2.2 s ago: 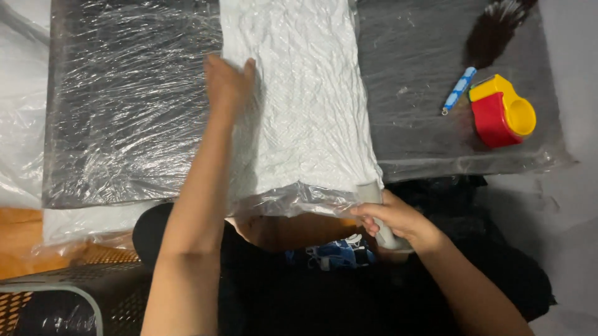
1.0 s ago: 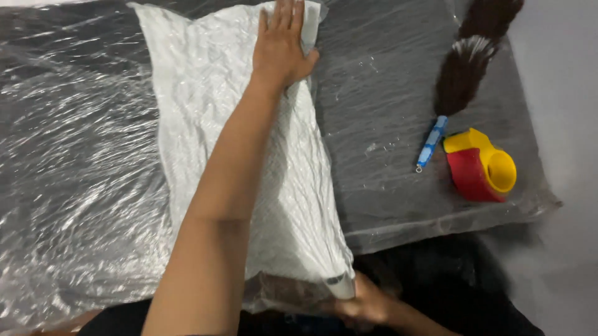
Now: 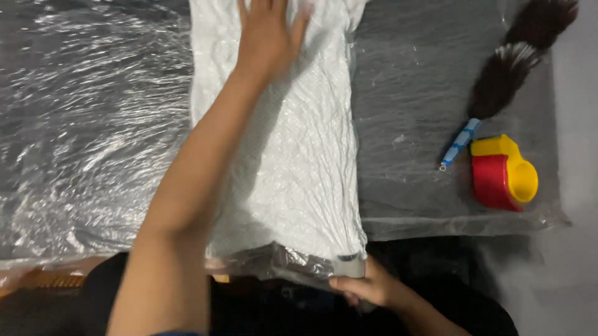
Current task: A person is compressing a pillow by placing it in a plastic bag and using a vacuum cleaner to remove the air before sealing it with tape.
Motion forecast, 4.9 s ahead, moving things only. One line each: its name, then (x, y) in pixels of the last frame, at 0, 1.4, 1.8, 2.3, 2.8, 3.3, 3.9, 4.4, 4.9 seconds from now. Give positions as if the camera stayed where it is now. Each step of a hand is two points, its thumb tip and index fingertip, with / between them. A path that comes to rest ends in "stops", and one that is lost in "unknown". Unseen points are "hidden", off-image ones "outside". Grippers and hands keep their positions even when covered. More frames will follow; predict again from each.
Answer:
white pillow in clear plastic bag: (280, 117) (278, 134) (279, 147) (283, 154) (275, 157) (274, 160) (279, 145) stops
vacuum hose with gray nozzle: (351, 275) (368, 266) (366, 267) (365, 273) (358, 273) (365, 270) (362, 270) (364, 268) (363, 264)
right hand: (338, 284)/(335, 275) (345, 263)/(349, 265) (343, 268)/(346, 266) (342, 268)/(347, 269) (333, 268)/(340, 264) (339, 262)/(345, 260) (338, 262)/(344, 262) (339, 261)/(347, 260) (340, 252)/(347, 250)

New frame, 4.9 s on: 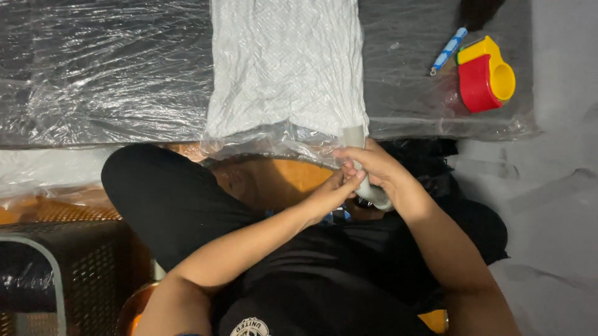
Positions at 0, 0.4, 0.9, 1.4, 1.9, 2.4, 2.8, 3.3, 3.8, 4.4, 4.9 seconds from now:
left hand: (362, 174)/(355, 174) (362, 161)/(356, 171) (360, 165)/(358, 175) (367, 193)/(356, 180) (368, 200)/(363, 184) (369, 204)/(370, 187) (367, 205)/(367, 190) (366, 202)/(365, 187) (369, 206)/(364, 194) (369, 206)/(364, 194) (369, 212)/(362, 199)
right hand: (338, 154)/(344, 155) (338, 148)/(343, 152) (333, 151)/(337, 155) (335, 157)/(341, 159) (336, 156)/(342, 157) (338, 147)/(345, 146) (356, 159)/(343, 139) (337, 132)/(347, 134) (337, 132)/(345, 135) (336, 130)/(343, 134) (336, 131)/(339, 133)

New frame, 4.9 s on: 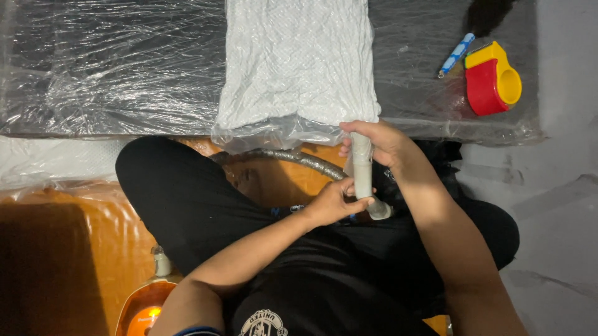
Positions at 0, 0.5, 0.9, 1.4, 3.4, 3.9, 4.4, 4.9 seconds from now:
white pillow in clear plastic bag: (298, 51) (293, 41) (298, 40) (296, 34) hidden hidden hidden (334, 14)
vacuum hose with gray nozzle: (362, 168) (348, 178) (352, 183) (334, 179) stops
left hand: (376, 206)/(369, 194) (358, 215)/(354, 200) (356, 217)/(349, 202) (276, 124)/(301, 142) (102, 332)/outside outside outside (219, 95)/(206, 97)
right hand: (344, 126)/(346, 129) (345, 129)/(349, 125) (363, 138)/(373, 134) (370, 132)/(377, 125) (346, 113)/(356, 117) unknown

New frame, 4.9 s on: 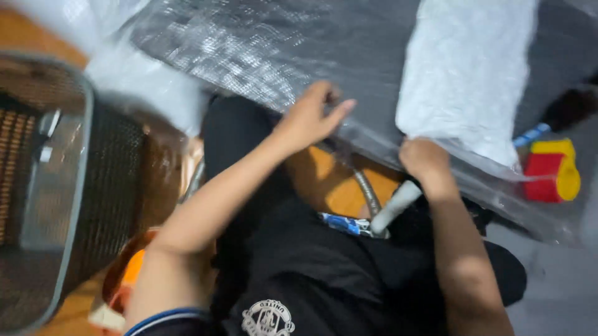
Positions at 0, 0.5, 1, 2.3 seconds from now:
white pillow in clear plastic bag: (467, 70) (494, 71) (508, 61) (425, 47)
left hand: (352, 104)/(335, 99) (455, 64)/(427, 63) outside (449, 209)/(435, 209)
right hand: (406, 146)/(412, 156) (419, 160)/(422, 169) (503, 122)/(486, 159) (433, 151)/(426, 159)

